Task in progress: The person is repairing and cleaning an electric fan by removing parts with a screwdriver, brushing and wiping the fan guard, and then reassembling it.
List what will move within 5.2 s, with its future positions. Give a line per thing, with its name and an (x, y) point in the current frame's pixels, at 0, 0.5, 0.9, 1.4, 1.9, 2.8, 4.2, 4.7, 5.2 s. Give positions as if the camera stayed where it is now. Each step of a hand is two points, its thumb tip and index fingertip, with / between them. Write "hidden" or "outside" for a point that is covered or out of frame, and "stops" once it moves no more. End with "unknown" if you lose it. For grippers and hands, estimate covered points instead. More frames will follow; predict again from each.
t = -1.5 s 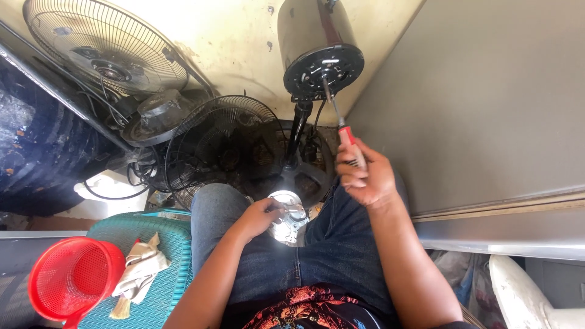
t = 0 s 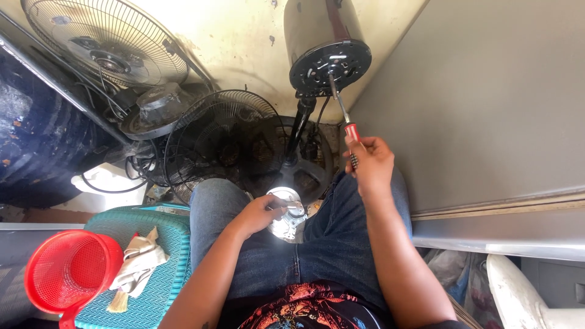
left hand: (283, 211)/(282, 206) (286, 210)/(283, 205) (284, 208)/(283, 206) (282, 208)/(283, 206) (283, 208)/(283, 205) (281, 208)/(281, 205) (344, 106)/(350, 110) (350, 116)/(356, 117) (348, 109)/(352, 113)
right hand: (350, 137)/(357, 144) (347, 146)/(360, 143) (372, 129)/(354, 144) (377, 124)/(347, 139) (358, 136)/(346, 142) (361, 133)/(347, 141) (358, 134)/(340, 140) (349, 141)/(354, 145) (365, 129)/(347, 138)

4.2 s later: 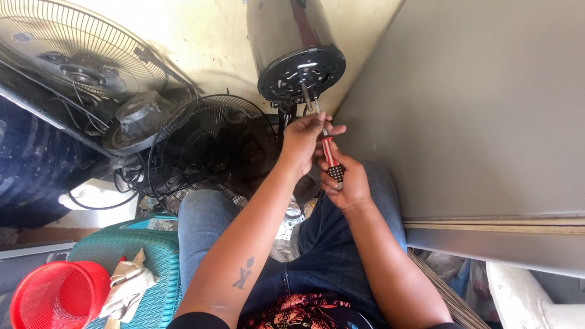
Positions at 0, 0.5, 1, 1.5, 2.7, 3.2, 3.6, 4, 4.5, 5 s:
left hand: (321, 113)/(329, 117) (328, 125)/(335, 124) (326, 117)/(332, 120) (325, 113)/(333, 115) (267, 224)/(266, 222) (269, 225)/(265, 225) stops
right hand: (339, 142)/(320, 150) (330, 151)/(337, 153) (344, 138)/(327, 148) (333, 156)/(337, 148) (341, 139)/(325, 152) (327, 147)/(335, 145) (340, 139)/(324, 150) (335, 145)/(332, 154) (341, 137)/(324, 152) (332, 142)/(330, 156)

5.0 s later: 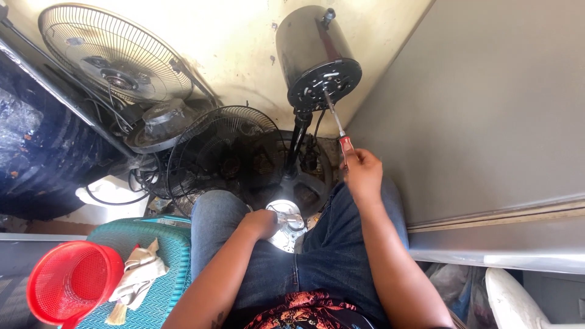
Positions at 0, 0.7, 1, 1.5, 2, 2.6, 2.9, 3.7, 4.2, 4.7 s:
right hand: (347, 146)/(343, 158) (342, 148)/(351, 155) (357, 139)/(344, 151) (340, 147)/(348, 154) (351, 143)/(342, 150) (350, 143)/(339, 151) (340, 150)/(341, 153) (348, 143)/(334, 147) (353, 142)/(340, 153) (341, 150)/(354, 150)

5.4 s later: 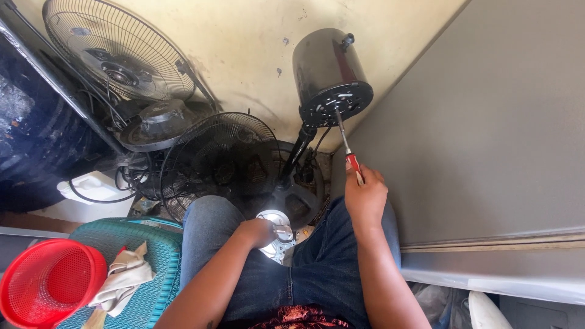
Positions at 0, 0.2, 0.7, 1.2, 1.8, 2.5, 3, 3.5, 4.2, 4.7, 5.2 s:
right hand: (347, 167)/(358, 169) (362, 158)/(346, 163) (351, 164)/(359, 169) (361, 162)/(347, 167) (340, 170)/(358, 168) (361, 163)/(343, 163) (350, 167)/(360, 168) (351, 164)/(348, 170) (360, 160)/(346, 161) (349, 161)/(351, 165) (348, 166)/(355, 171)

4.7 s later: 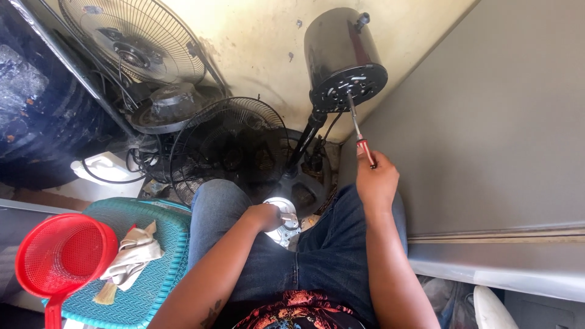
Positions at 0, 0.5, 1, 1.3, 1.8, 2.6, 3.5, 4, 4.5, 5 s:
red stars-and-stripes screwdriver: (361, 143) (362, 148) (365, 146) (366, 145) (363, 146) (359, 146) (362, 148) (361, 145) (363, 147) (323, 187)
left hand: (282, 222)/(277, 221) (284, 223)/(279, 222) (285, 222)/(279, 221) (285, 221)/(279, 220) (285, 222)/(280, 220) (285, 221)/(282, 219) (287, 221)/(282, 219) (287, 220)/(282, 217) (290, 218)/(284, 216) (290, 208)/(286, 206)
right hand: (360, 151)/(362, 155) (359, 156)/(365, 161) (376, 150)/(359, 154) (360, 156)/(371, 160) (377, 146)/(354, 156) (361, 153)/(354, 157) (358, 156)/(357, 166) (366, 151)/(356, 156) (373, 153)/(360, 157) (324, 179)/(321, 194)

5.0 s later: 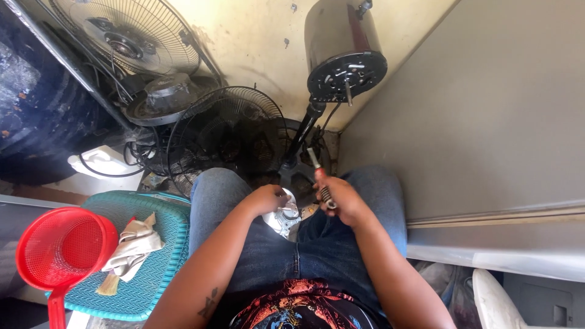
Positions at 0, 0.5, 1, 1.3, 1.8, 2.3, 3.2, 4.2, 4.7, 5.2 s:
red stars-and-stripes screwdriver: (321, 177) (272, 180) (180, 189) (10, 235) (40, 243) (136, 259) (162, 148) (164, 123) outside outside
black wire fan guard with open centre ring: (228, 143) (228, 143) (228, 143) (228, 143) (228, 143) (228, 143) (224, 140) (214, 112) (106, 14) outside
left hand: (287, 199)/(284, 198) (283, 184)/(286, 179) (170, 179)/(189, 183) (17, 229)/(16, 225) (58, 247)/(37, 246) (145, 270)/(133, 257) (174, 153)/(160, 151) (168, 111)/(166, 106) outside outside
right hand: (321, 169)/(318, 185) (271, 213)/(275, 192) (293, 222)/(291, 207) (291, 219)/(289, 205) (288, 220)/(288, 206) (285, 219)/(286, 205) (288, 227)/(284, 216) (290, 223)/(287, 211) (294, 223)/(294, 209) (331, 151)/(311, 124)

